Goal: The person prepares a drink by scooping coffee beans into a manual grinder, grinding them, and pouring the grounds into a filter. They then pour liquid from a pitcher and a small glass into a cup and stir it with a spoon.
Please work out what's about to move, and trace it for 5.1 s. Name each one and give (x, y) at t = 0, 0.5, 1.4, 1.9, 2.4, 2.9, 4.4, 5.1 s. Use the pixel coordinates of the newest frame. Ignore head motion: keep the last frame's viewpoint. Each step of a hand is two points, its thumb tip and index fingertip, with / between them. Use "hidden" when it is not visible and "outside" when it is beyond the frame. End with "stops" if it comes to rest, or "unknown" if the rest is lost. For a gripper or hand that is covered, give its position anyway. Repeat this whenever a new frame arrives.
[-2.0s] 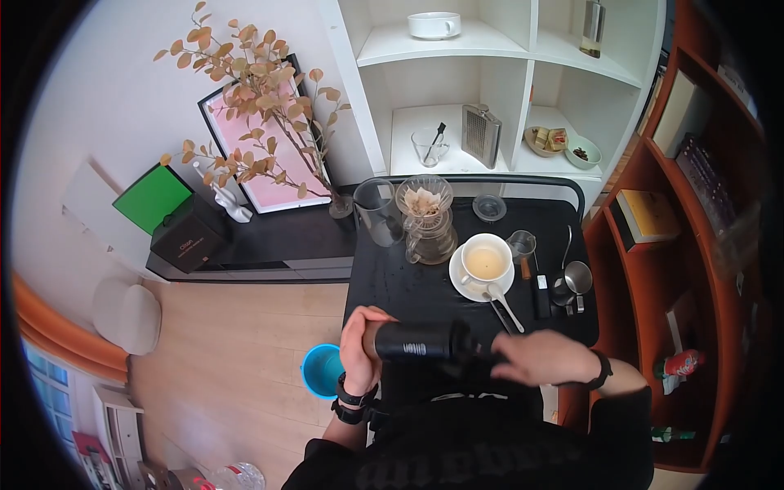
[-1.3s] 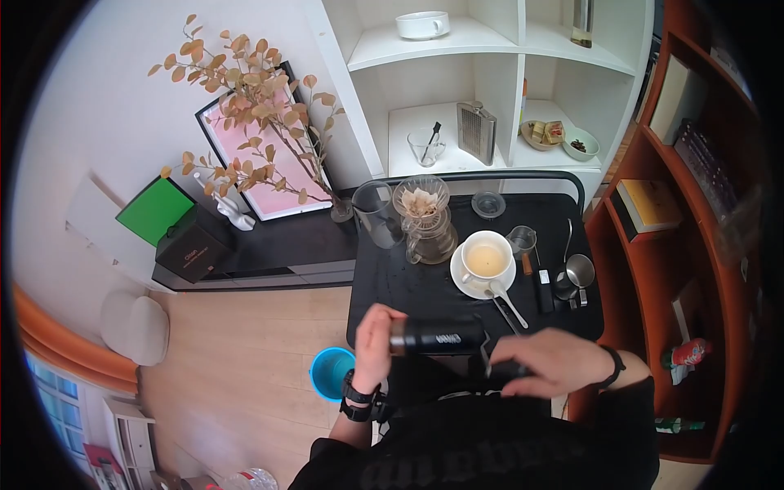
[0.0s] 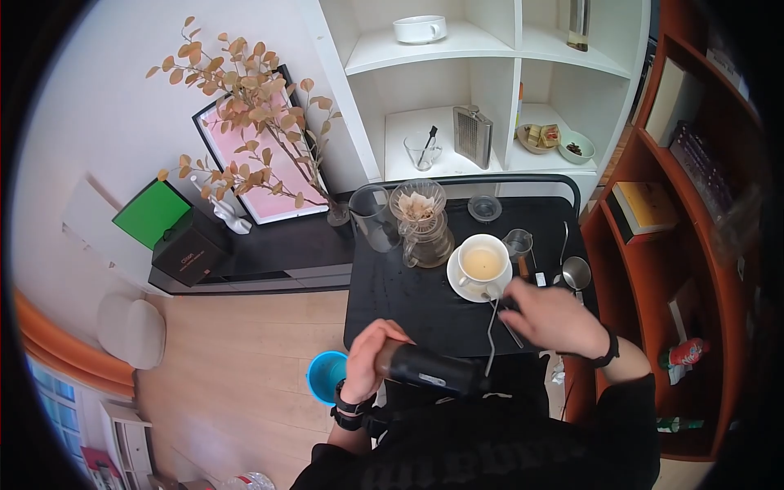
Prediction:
black manual coffee grinder body: (428, 369) (424, 369) (431, 369) (436, 366) (422, 337) (404, 326) (402, 349) (409, 324)
grinder crank handle with black lid and knob: (491, 333) (487, 332) (491, 330) (495, 332) (475, 360) (467, 359) (482, 346) (465, 356)
left hand: (379, 328)/(399, 337) (376, 328)/(399, 337) (383, 330)/(405, 341) (389, 331)/(409, 340) (365, 320)/(386, 323) (344, 318)/(368, 318) (344, 320)/(373, 324) (345, 314)/(369, 313)
right hand: (501, 329)/(509, 306) (497, 322)/(508, 298) (501, 324)/(508, 298) (507, 332)/(512, 303) (490, 395)/(486, 369) (492, 410)/(480, 387) (494, 349)/(504, 331) (484, 413)/(482, 389)

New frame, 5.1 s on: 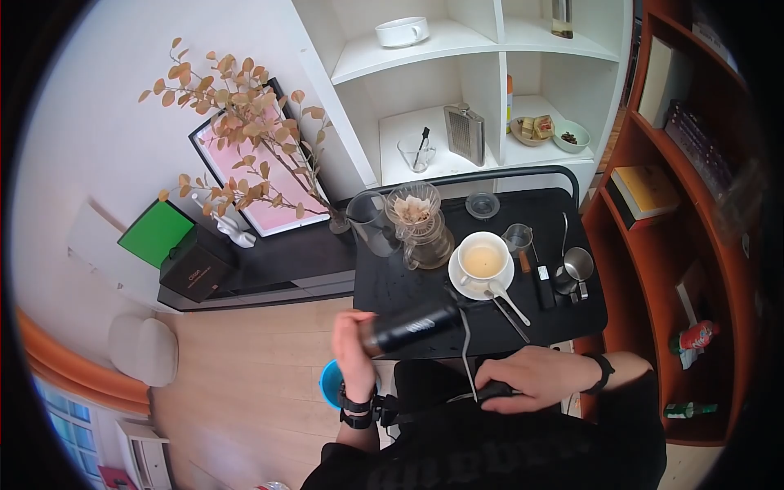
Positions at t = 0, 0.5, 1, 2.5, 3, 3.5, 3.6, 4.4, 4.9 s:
black manual coffee grinder body: (408, 327) (401, 325) (401, 345) (453, 347) (394, 332) (418, 365) (397, 339) (420, 326) (404, 333)
grinder crank handle with black lid and knob: (466, 355) (462, 354) (478, 346) (503, 358) (464, 348) (486, 340) (474, 348) (478, 355) (475, 348)
left hand: (346, 321)/(370, 318) (339, 320)/(362, 319) (336, 328)/(366, 326) (404, 328)/(422, 333) (331, 328)/(358, 324) (362, 329)/(390, 335) (345, 325)/(371, 325) (365, 320)/(387, 324) (357, 319)/(377, 323)
right hand: (487, 412)/(484, 387) (486, 402)/(488, 377) (489, 347)/(496, 335) (510, 374)/(508, 352) (482, 378)/(485, 362) (498, 327)/(507, 313) (488, 362)/(497, 346) (498, 400)/(500, 381) (491, 364)/(500, 353)

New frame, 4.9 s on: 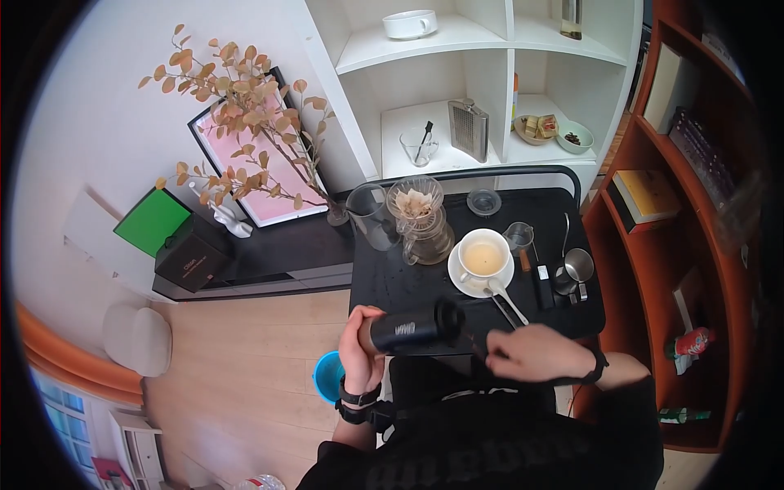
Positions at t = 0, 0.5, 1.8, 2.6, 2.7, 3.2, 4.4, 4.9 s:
black manual coffee grinder body: (403, 330) (435, 366) (412, 329) (437, 374) (412, 351) (424, 359) (403, 351) (433, 373)
grinder crank handle with black lid and knob: (474, 347) (498, 330) (472, 359) (505, 342) (482, 361) (495, 342) (480, 370) (505, 342)
left hand: (355, 314)/(375, 318) (391, 328)/(409, 337) (360, 316)/(386, 319) (387, 330)/(410, 342) (359, 321)/(385, 329) (371, 322)/(396, 331) (349, 318)/(377, 325) (382, 327)/(407, 340)
right hand: (490, 363)/(500, 352) (508, 294)/(516, 292) (492, 402)/(500, 391) (517, 319)/(523, 318) (500, 368)/(508, 360) (505, 329)/(513, 330) (495, 375)/(504, 373) (524, 310)/(526, 311)

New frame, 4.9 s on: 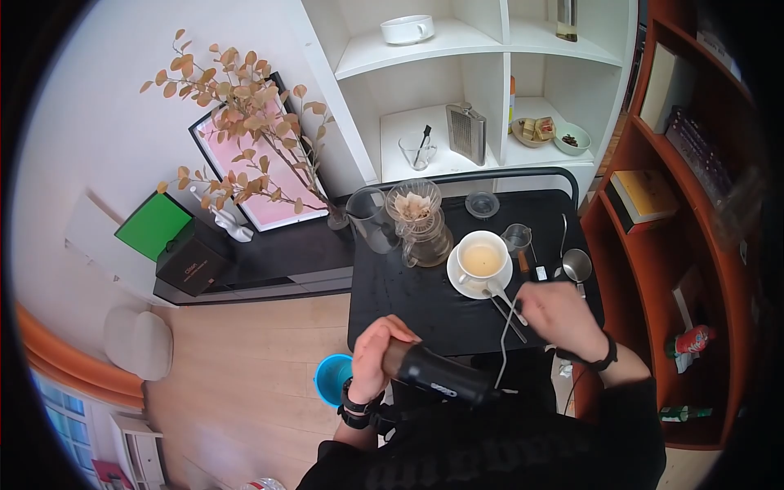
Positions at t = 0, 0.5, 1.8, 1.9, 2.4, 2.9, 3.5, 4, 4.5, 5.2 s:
black manual coffee grinder body: (432, 372) (449, 362) (431, 357) (417, 341) (447, 332) (452, 361) stops
grinder crank handle with black lid and knob: (503, 341) (518, 341) (499, 345) (484, 360) (499, 323) (498, 350) (501, 350) (503, 352) (502, 352) (498, 357)
left hand: (381, 327)/(407, 339) (395, 326)/(414, 335) (383, 318)/(405, 329) (374, 313)/(393, 320) (405, 322)/(423, 326) (454, 388)/(453, 361) (444, 388)/(442, 364) (443, 391)/(442, 362) (442, 390)/(443, 362) (449, 381)/(448, 352)
right hand: (522, 309)/(523, 310) (532, 321)/(520, 332) (509, 327)/(514, 332) (496, 362)/(500, 367) (497, 332)/(494, 348) (499, 359)/(500, 358) (502, 363)/(510, 363) (503, 366)/(509, 367) stops

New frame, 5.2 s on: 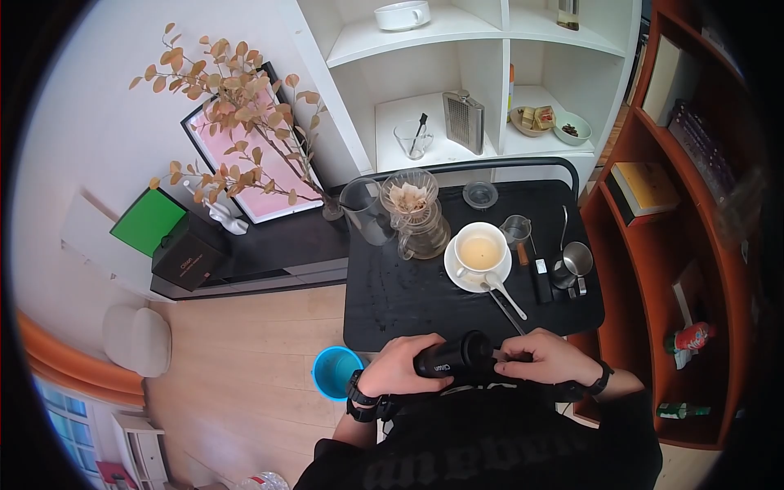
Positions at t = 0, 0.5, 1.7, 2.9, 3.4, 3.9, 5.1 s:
black manual coffee grinder body: (445, 359) (445, 358) (450, 360) (454, 356) (437, 353) (410, 309) (409, 288)
grinder crank handle with black lid and knob: (497, 355) (493, 356) (487, 364) (488, 353) (544, 331) (563, 301) (572, 272)
left hand: (446, 380)/(446, 349) (450, 373)/(446, 343) (456, 370)/(459, 339) (460, 365)/(458, 336) (445, 365)/(437, 337) (438, 315)/(415, 299) (415, 321)/(384, 285)
right hand: (499, 370)/(505, 369) (492, 371)/(499, 373) (487, 377)/(491, 379) (480, 358)/(496, 372) (554, 312)/(551, 346) (578, 281)/(562, 325) (601, 241)/(561, 259)

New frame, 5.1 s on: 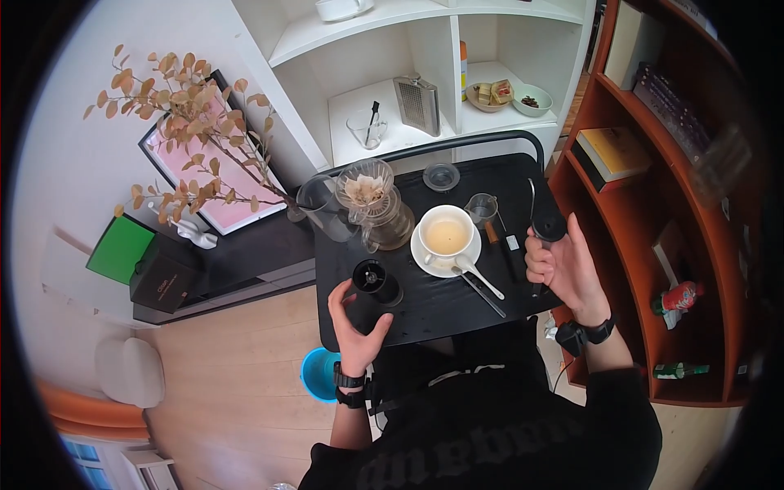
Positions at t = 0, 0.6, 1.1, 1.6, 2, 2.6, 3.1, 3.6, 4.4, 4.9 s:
grinder crank handle with black lid and knob: (544, 247) (547, 211) (547, 212) (562, 166) (505, 155) (494, 174) (508, 181) (509, 184) (509, 184) hidden
steel gooseneck pouring pitcher: (539, 239) (539, 239) (539, 239) (539, 239) (539, 239) (539, 239) (539, 239) (539, 239) (539, 239) (491, 192)
left hand: (387, 316)/(350, 283) (371, 329)/(341, 298) (376, 329)/(347, 298) (375, 330)/(346, 299) (372, 338)/(340, 310) (369, 349)/(336, 323) (373, 344)/(343, 318) (364, 329)/(350, 313) (327, 318)/(321, 309) (347, 258)/(313, 221)
right hand: (571, 212)/(531, 235) (562, 184)/(533, 198) (558, 189)/(533, 203) (557, 139)/(544, 157) (502, 162)/(514, 161) (495, 185)/(493, 173) (495, 171)/(492, 160) (581, 239)/(587, 227) (567, 234)/(565, 252) (530, 193)/(534, 207)

